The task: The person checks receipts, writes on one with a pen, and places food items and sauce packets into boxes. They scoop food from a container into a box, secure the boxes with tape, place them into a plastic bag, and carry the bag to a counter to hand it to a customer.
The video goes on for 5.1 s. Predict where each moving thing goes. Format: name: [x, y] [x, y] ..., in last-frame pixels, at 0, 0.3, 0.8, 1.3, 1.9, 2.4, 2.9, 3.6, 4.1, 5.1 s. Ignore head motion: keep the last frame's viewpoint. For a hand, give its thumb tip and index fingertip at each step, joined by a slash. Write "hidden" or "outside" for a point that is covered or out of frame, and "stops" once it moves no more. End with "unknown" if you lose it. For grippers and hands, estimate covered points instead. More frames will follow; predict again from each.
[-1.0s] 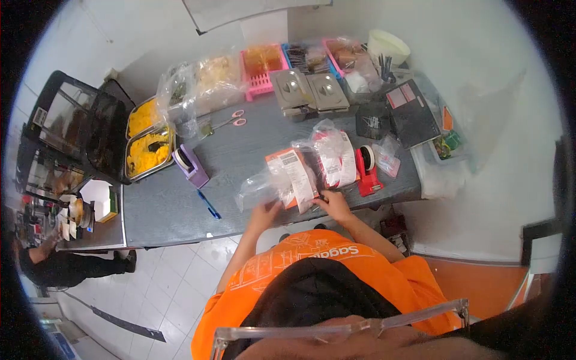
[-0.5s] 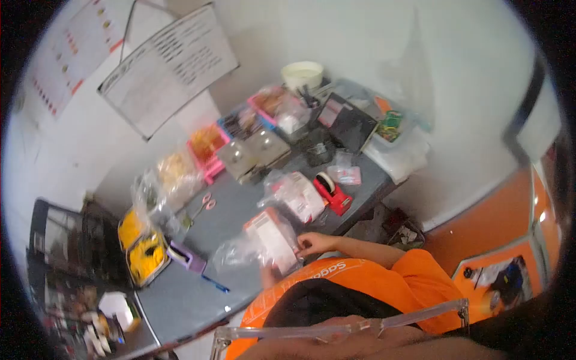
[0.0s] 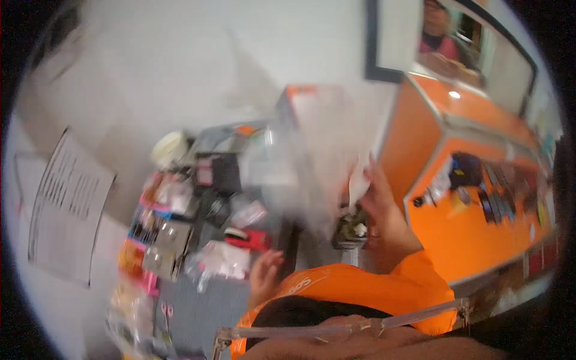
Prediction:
orange food box in clear plastic bag with receipt: [320, 153] [432, 84] [447, 90] [442, 84] [442, 84] hidden hidden hidden hidden hidden
white printed paper receipt: hidden hidden hidden hidden hidden hidden hidden hidden [512, 231] [500, 249]
left hand: [275, 266]/[275, 255] [264, 269]/[268, 265] [292, 244]/[294, 240] [328, 294]/[330, 292] [399, 268]/[391, 257] [422, 253]/[409, 245] [472, 231]/[465, 222] [473, 240]/[475, 230] [507, 233]/[504, 224] [493, 269]/[494, 256]
right hand: [365, 169]/[357, 152] [456, 99]/[461, 102] [468, 116]/[469, 115] [406, 316]/[413, 301] [437, 335]/[442, 325] [486, 289]/[487, 281] [515, 194]/[517, 190] [518, 172]/[517, 168] [517, 232]/[518, 226] [502, 248]/[502, 233]

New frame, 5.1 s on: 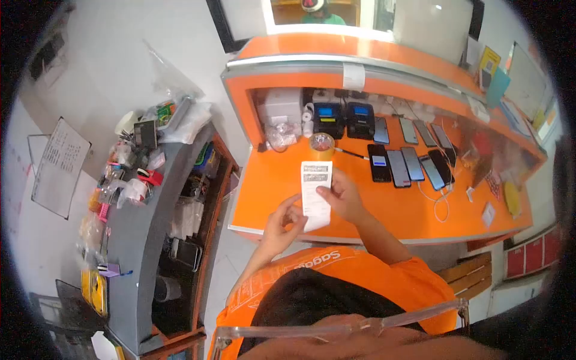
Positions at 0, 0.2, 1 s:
white printed paper receipt: [316, 194] [369, 109] [376, 82]
left hand: [303, 220]/[299, 200] [279, 236]/[275, 223] [273, 251]/[270, 245]
right hand: [318, 192]/[315, 170] [373, 105]/[391, 77] [378, 79]/[383, 71]

